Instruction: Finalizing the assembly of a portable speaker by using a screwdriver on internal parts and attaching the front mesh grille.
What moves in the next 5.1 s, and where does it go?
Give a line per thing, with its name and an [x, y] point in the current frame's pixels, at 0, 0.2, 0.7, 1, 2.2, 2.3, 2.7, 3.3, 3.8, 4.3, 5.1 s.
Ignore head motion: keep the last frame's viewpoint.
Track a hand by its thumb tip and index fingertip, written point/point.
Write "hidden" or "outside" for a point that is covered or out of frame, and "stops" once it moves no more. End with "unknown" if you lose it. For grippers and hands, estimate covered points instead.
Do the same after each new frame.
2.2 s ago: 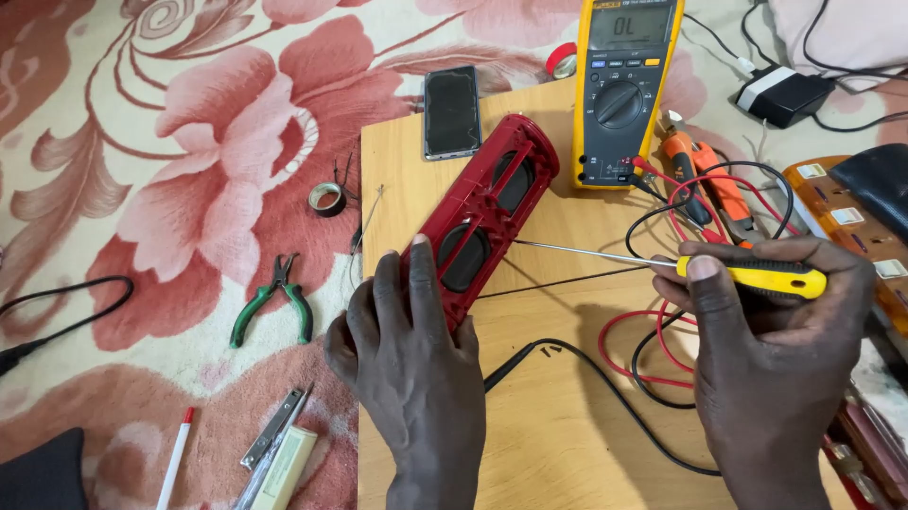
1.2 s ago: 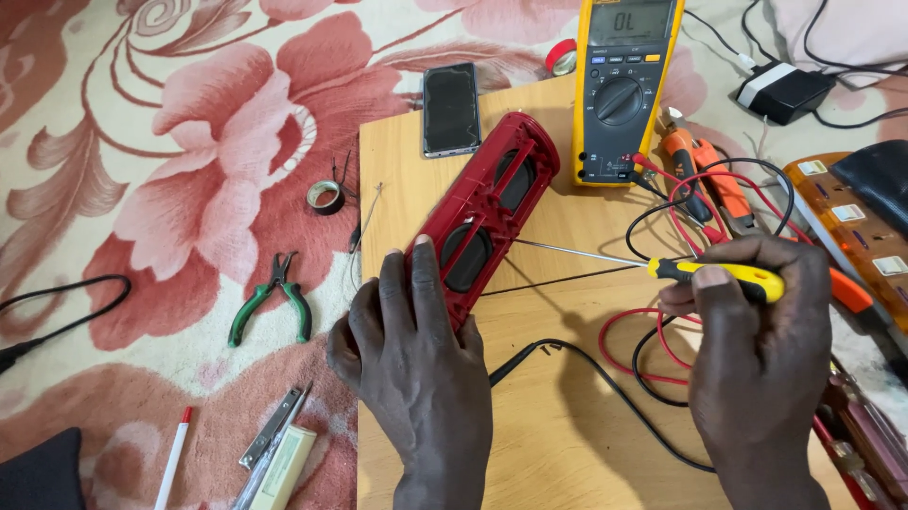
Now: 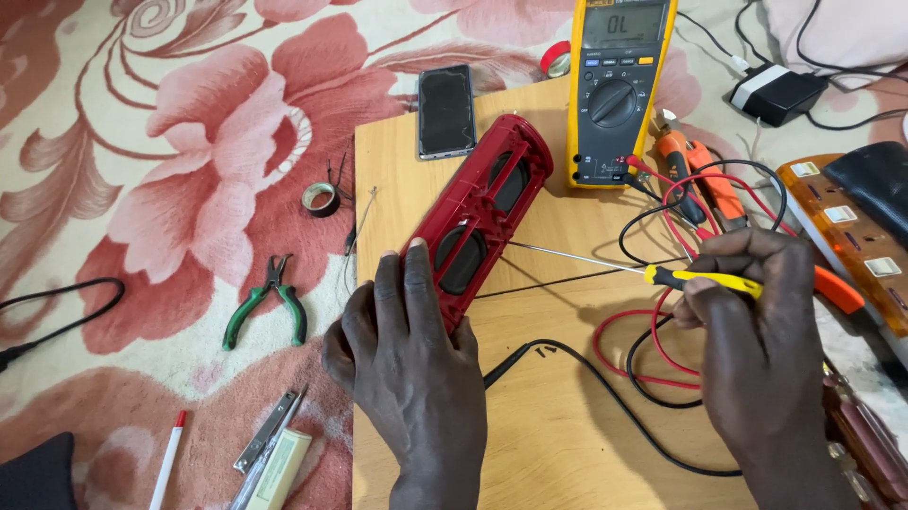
yellow and black screwdriver: [641, 272] [638, 283] [638, 266] [635, 266] [632, 266] [632, 267] [631, 269] [638, 266] [621, 241] [606, 240] [615, 239]
right hand: [706, 283]/[713, 250] [712, 257]/[689, 260] [693, 257]/[710, 253] [683, 260]/[703, 254] [682, 259]/[710, 243] [700, 255]/[700, 237] [709, 276]/[682, 246] [669, 267]/[738, 223] [651, 232]/[763, 150] [609, 211]/[696, 160] [615, 202]/[701, 172]

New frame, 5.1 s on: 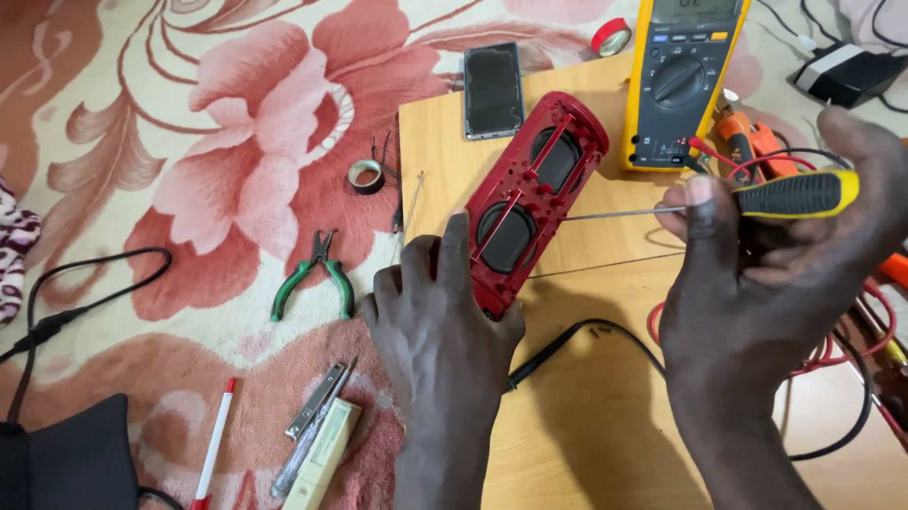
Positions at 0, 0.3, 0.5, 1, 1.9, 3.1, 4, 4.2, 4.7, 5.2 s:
red portable speaker: [506, 228] [512, 224] [517, 229] [515, 237] [515, 237] [515, 237] [522, 232] stops
yellow and black screwdriver: [712, 207] [724, 211] [736, 217] [847, 203] [823, 206] [704, 214] [791, 185] [786, 189] [761, 189] [751, 187]
small black screw: [594, 333] [594, 333] [594, 333] hidden hidden [526, 241] [569, 182] [563, 187] [546, 189] [543, 187]
left hand: [511, 314]/[457, 216] [501, 313]/[464, 213] [512, 316]/[471, 219] [612, 315]/[605, 328] [586, 288]/[590, 279] [516, 238]/[517, 240] [521, 259]/[478, 231] [529, 261]/[489, 230] stops
right hand: [712, 169]/[828, 132] [734, 176]/[832, 147] [750, 188]/[864, 153] outside/[885, 174] outside/[876, 183] [770, 190]/[819, 136] [848, 190]/[865, 170] [842, 193]/[859, 172] [804, 186]/[814, 167] [790, 191]/outside

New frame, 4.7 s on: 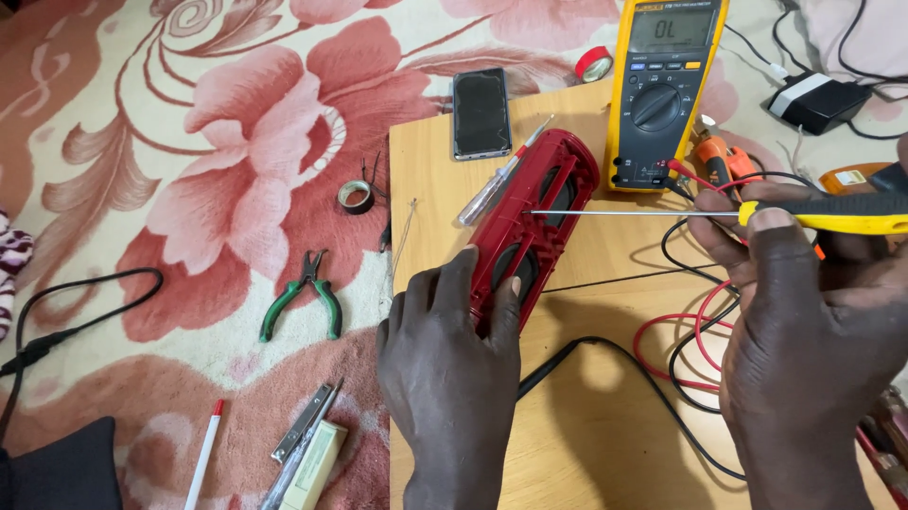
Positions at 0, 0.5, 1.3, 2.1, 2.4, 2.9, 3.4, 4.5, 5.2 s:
yellow and black screwdriver: [729, 214] [718, 213] [718, 218] [706, 218] [702, 219] [703, 209] [698, 217] [697, 209] [692, 219]
right hand: [769, 212]/[778, 194] [755, 218]/[876, 139] [755, 221]/[875, 149] [742, 186]/[902, 149] [770, 187]/[899, 137] [860, 204]/outside [812, 190]/[897, 139] [755, 187]/[887, 137] [763, 212]/[864, 160]

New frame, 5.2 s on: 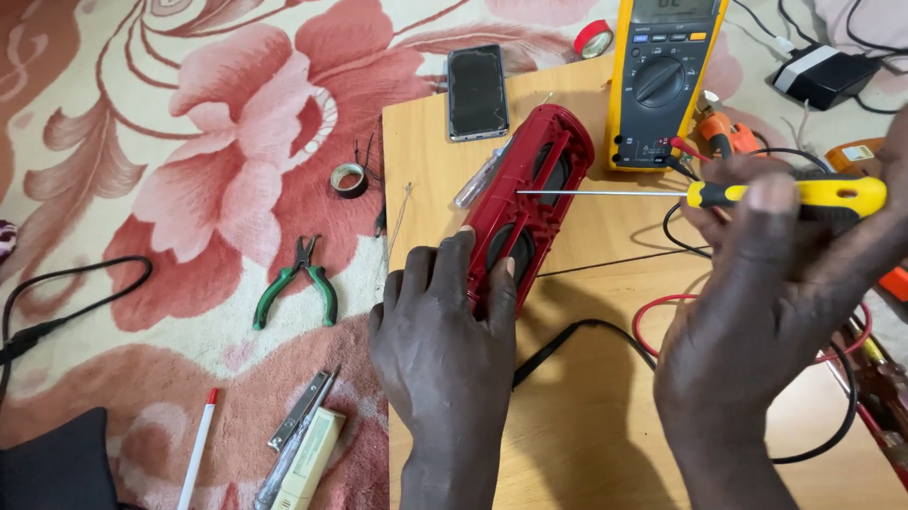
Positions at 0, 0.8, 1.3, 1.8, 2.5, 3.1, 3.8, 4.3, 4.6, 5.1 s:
red portable speaker: [501, 237] [502, 236] [502, 235] [503, 236] [500, 236] [493, 254] stops
yellow and black screwdriver: [698, 194] [695, 193] [696, 187] [696, 186] [691, 199] [802, 194] [795, 200] [798, 201] [788, 204] [785, 206]
left hand: [503, 264]/[469, 235] [504, 263]/[473, 235] [504, 263]/[471, 238] [504, 263]/[471, 235] [500, 265]/[469, 238] [573, 340]/[583, 333] [558, 347]/[584, 324] [583, 331]/[580, 320] [577, 332]/[581, 339] [577, 338]/[578, 332]
right hand: [775, 184]/[884, 126] [737, 156]/[887, 103] [744, 183]/outside [733, 155]/[900, 99] [723, 161]/[813, 157] outside/[865, 179] [904, 168]/[862, 179] [907, 166]/[870, 178] [886, 163]/[852, 178] [879, 168]/[830, 179]

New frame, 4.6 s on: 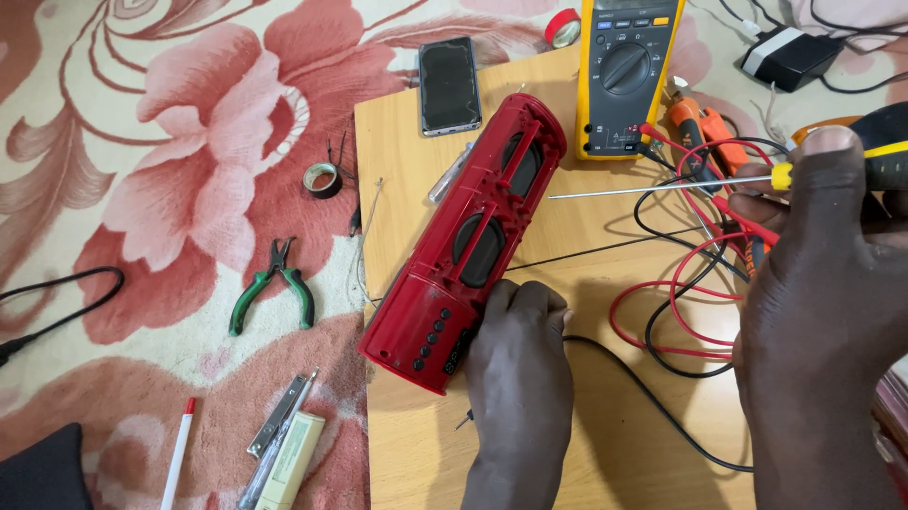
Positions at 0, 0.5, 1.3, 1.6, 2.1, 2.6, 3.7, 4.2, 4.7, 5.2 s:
yellow and black screwdriver: [749, 180] [746, 182] [756, 185] [755, 186] [753, 182] [661, 205] [634, 211] [627, 215] stops
small black screw: hidden hidden hidden hidden hidden [500, 228] [470, 233] [463, 230] [462, 229] [464, 220]
left hand: [554, 318]/[558, 325] [555, 324]/[555, 319] [568, 323]/[602, 274] [578, 319]/[589, 315] [542, 270]/[560, 242] [467, 223]/[469, 232] [455, 219]/[459, 236] [450, 223]/[456, 228] [444, 222]/[455, 228] [430, 217]/[460, 201]
right hand: [839, 134]/[810, 152] [833, 140]/[789, 154] [858, 143]/[821, 148] [858, 143]/[805, 153] [848, 151]/[819, 170] [711, 182]/[757, 149] [688, 185]/[727, 155] [679, 195]/[715, 165] [687, 189]/[722, 159] [681, 192]/[707, 172]

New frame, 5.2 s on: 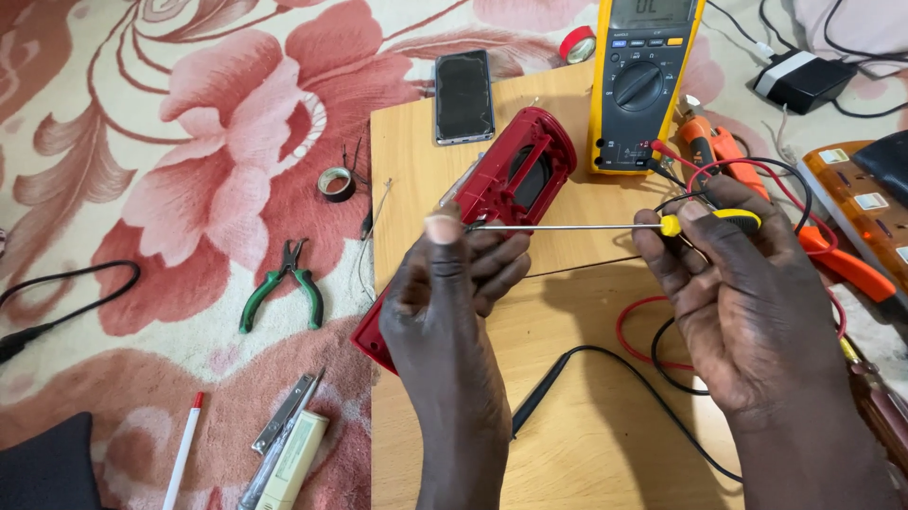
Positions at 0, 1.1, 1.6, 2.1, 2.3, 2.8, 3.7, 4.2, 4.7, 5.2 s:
red portable speaker: [480, 218] [480, 218] [470, 240] [436, 285] [433, 289] [430, 323] stops
yellow and black screwdriver: [631, 227] [635, 228] [725, 200] [752, 201] [753, 192] [750, 193] [733, 193] [695, 214] [711, 190] [685, 190]
small black screw: [472, 228] [473, 233] [541, 171] [541, 192] [540, 184] [531, 192] [519, 194] [495, 244] [518, 187] hidden
left hand: [441, 224]/[470, 210] [502, 239]/[469, 217] [509, 269]/[460, 213] [490, 311]/[415, 248] [485, 286]/[447, 208] [516, 308]/[462, 226] [519, 309]/[463, 217] [481, 248]/[489, 247] [486, 259]/[485, 253] [484, 265]/[486, 249]
right hand: [688, 208]/[714, 190] [691, 210]/[726, 192] [789, 190]/[839, 175] [810, 197]/[878, 161] [812, 188]/[821, 181] [804, 192]/[827, 172] [784, 185]/[877, 131] [751, 205]/[808, 148] [752, 183]/[845, 138] [714, 168]/[805, 146]

